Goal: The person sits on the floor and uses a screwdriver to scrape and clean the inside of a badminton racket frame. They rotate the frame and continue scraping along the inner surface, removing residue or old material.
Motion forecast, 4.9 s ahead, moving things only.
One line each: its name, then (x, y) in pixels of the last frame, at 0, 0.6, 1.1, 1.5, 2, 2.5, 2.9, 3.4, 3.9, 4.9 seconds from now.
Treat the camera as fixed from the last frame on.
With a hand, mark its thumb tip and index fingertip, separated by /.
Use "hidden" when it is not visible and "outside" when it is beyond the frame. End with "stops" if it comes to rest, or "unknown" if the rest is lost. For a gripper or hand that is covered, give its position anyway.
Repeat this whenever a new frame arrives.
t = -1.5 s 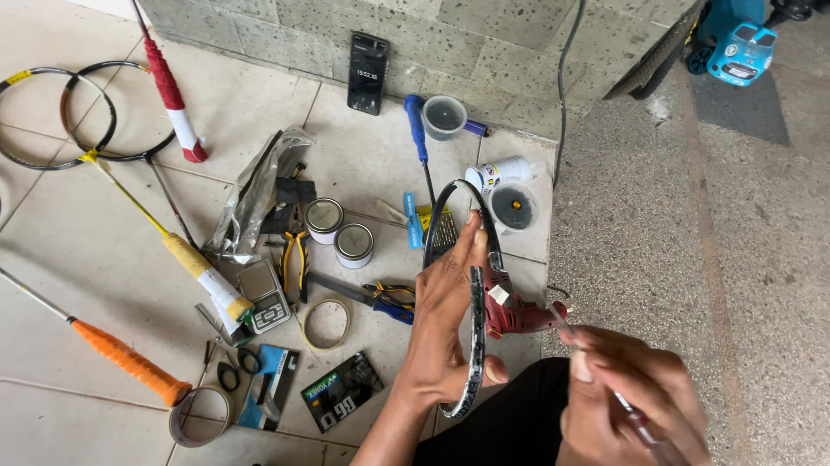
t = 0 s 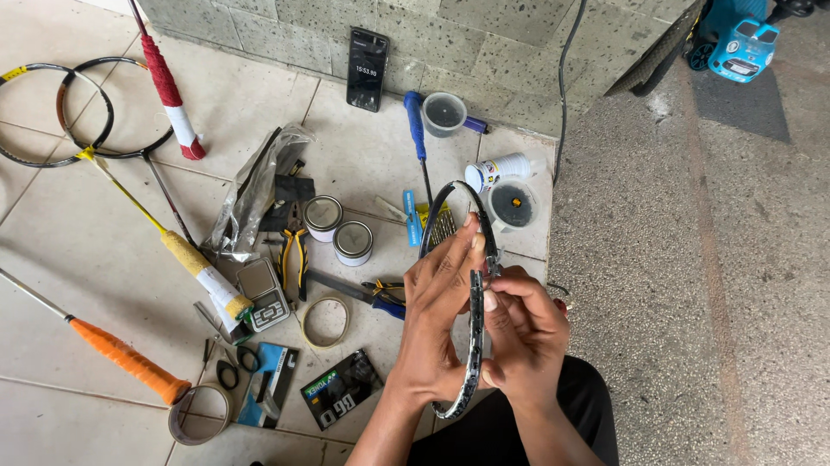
screwdriver with clear reddish handle: (516, 295) (490, 284) (494, 276) (495, 284) (496, 284) (498, 284) (499, 296) hidden hidden hidden
left hand: (490, 380)/(482, 243) (473, 378)/(464, 238) (486, 382)/(469, 241) (481, 382)/(469, 240) (482, 390)/(467, 242) stops
right hand: (489, 299)/(489, 295) (473, 370)/(470, 294) (483, 296)/(480, 290) (481, 292)/(480, 290) (479, 333)/(465, 301) (494, 316)/(481, 296) (488, 295)/(475, 300) (483, 318)/(469, 302) (486, 372)/(463, 292) (484, 368)/(466, 270)

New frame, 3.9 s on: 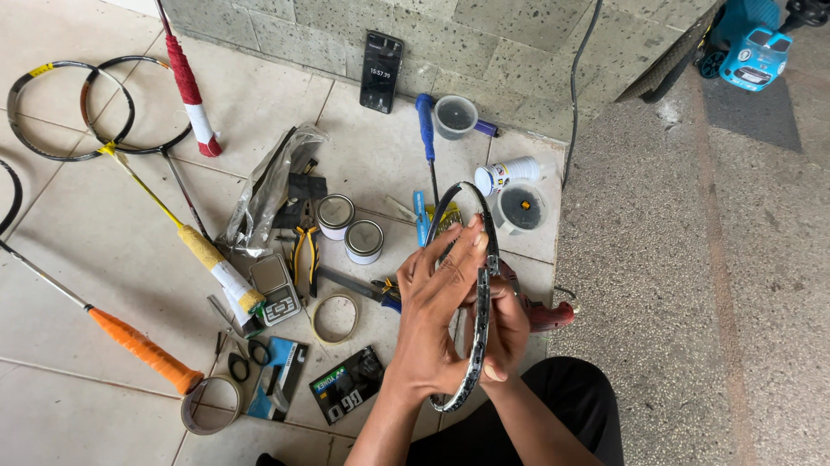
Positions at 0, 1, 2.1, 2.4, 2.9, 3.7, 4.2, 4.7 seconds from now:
screwdriver with clear reddish handle: hidden hidden (585, 380) (561, 392) (552, 385) (547, 387) (544, 384) (530, 385)
left hand: (497, 381)/(483, 242) (500, 381)/(483, 242) (493, 386)/(485, 247) (497, 386)/(486, 248) (499, 388)/(490, 250) (501, 386)/(489, 249) (499, 388)/(490, 250) (511, 376)/(505, 259)
right hand: (497, 369)/(475, 290) (495, 366)/(477, 270) (589, 413)/(591, 390) (565, 417)/(562, 403) (558, 415)/(549, 390) (550, 422)/(539, 396) (540, 417)/(531, 387) (500, 367)/(510, 357)

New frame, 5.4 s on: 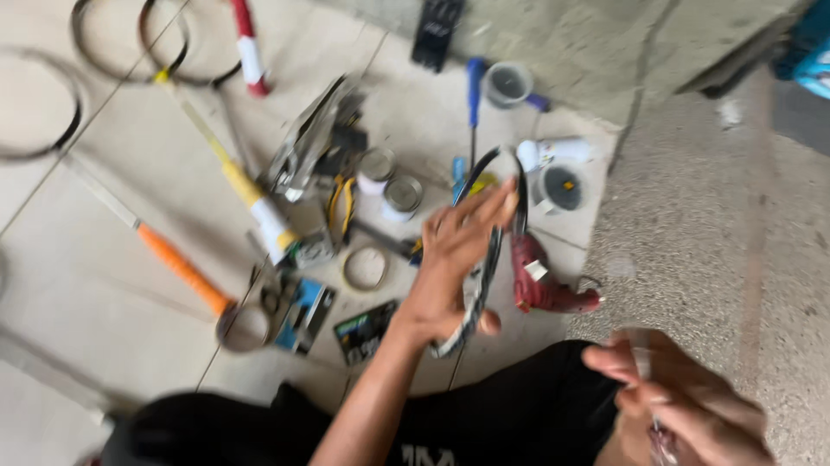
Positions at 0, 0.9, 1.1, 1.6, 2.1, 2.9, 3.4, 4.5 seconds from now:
broken black badminton racket with blue grip: (486, 233) (384, 227) (381, 221) (386, 218) (378, 223) (387, 223) (395, 227) (492, 251)
screwdriver with clear reddish handle: (651, 408) hidden hidden hidden hidden hidden hidden (515, 366)
left hand: (494, 332)/(514, 201) (392, 300)/(410, 193) (397, 294)/(401, 193) (394, 288)/(402, 191) (387, 298)/(401, 197) (384, 302)/(417, 204) (407, 314)/(427, 205) (500, 357)/(525, 247)
right hand: (654, 395)/(615, 358) (408, 339)/(398, 335) (412, 339)/(398, 337) (417, 338)/(397, 338) (420, 340)/(401, 332) (431, 349)/(402, 342) (420, 338)/(395, 334) (516, 351)/(509, 356)

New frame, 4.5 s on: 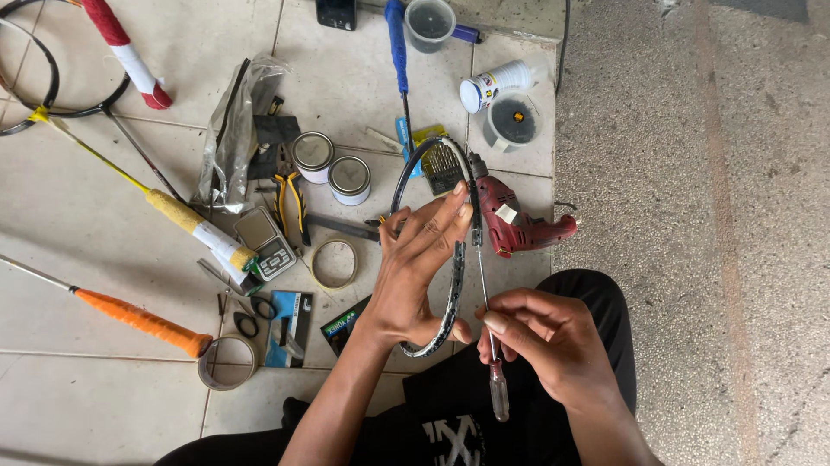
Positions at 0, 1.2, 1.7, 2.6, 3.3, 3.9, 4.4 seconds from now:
broken black badminton racket with blue grip: (436, 227) (444, 231) (439, 231) (439, 232) (437, 233) (434, 236) (417, 230)
screwdriver with clear reddish handle: (492, 337) (510, 367) (504, 365) (495, 346) (489, 341) (503, 385) (496, 346)
left hand: (471, 337)/(470, 212) (489, 342)/(487, 217) (484, 341)/(481, 215) (486, 336)/(483, 216) (481, 332)/(484, 215) (477, 346)/(477, 219) (448, 343)/(452, 204)
right hand: (489, 321)/(484, 328) (502, 334)/(495, 337) (500, 328)/(492, 329) (494, 301)/(481, 296) (494, 296)/(482, 299) (515, 338)/(498, 331) (493, 313)/(478, 316)

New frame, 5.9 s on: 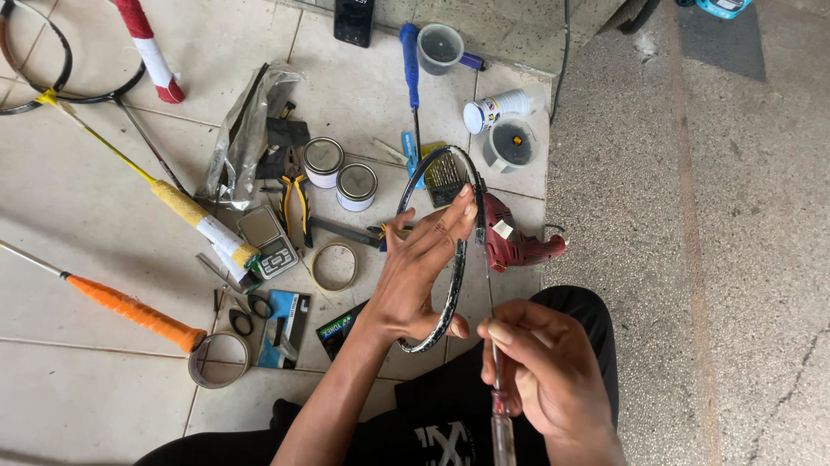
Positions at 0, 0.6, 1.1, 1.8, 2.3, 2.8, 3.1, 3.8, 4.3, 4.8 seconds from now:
broken black badminton racket with blue grip: (437, 230) (432, 231) (434, 231) (430, 232) (399, 240) (357, 282) (336, 389) (399, 363) stops
screwdriver with clear reddish handle: (495, 365) (503, 327) (496, 333) (521, 343) (496, 215) (424, 221) (483, 350) (389, 334) (377, 335) (377, 337)
left hand: (471, 337)/(473, 210) (461, 336)/(464, 207) (465, 338)/(466, 209) (460, 336)/(461, 209) (411, 359)/(417, 213) (291, 435)/(330, 378) outside/(183, 460) (312, 324)/(323, 338) (309, 335)/(316, 330) (306, 335)/(317, 330)
right hand: (497, 327)/(483, 334) (491, 316)/(491, 319) (484, 306)/(483, 312) (517, 317)/(505, 317) (490, 164)/(454, 190) (375, 210)/(393, 236) (434, 362)/(447, 367) (391, 339)/(383, 337) (389, 338)/(378, 337) (392, 338)/(380, 342)

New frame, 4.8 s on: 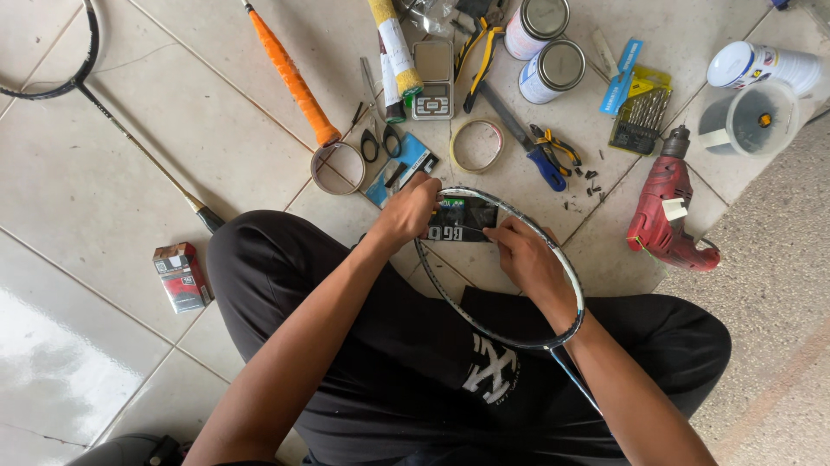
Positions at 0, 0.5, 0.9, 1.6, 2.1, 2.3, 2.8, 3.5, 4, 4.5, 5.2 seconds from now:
broken black badminton racket with blue grip: (501, 269) (507, 274) (525, 287) (531, 315) (504, 323) stops
screwdriver with clear reddish handle: (486, 233) (517, 233) (599, 257) (680, 291) (644, 355) (620, 348) (621, 352) (617, 354) (602, 353) (582, 362) (597, 362)
left hand: (435, 190)/(438, 193) (440, 186)/(453, 192) (460, 197)/(471, 201) (473, 237)/(489, 216) (474, 268)/(435, 244) (472, 271)/(436, 244) (472, 267)/(438, 240) (473, 268)/(436, 242) (474, 272)/(435, 246) stops
right hand: (500, 242)/(485, 239) (514, 235)/(505, 229) (594, 224)/(594, 203) (664, 301)/(657, 273) (638, 356)/(645, 344) (616, 346)/(615, 337) (607, 338)/(600, 344) (602, 341)/(599, 342) (578, 344)/(579, 332) (555, 352)/(559, 349) (576, 349)/(576, 343)

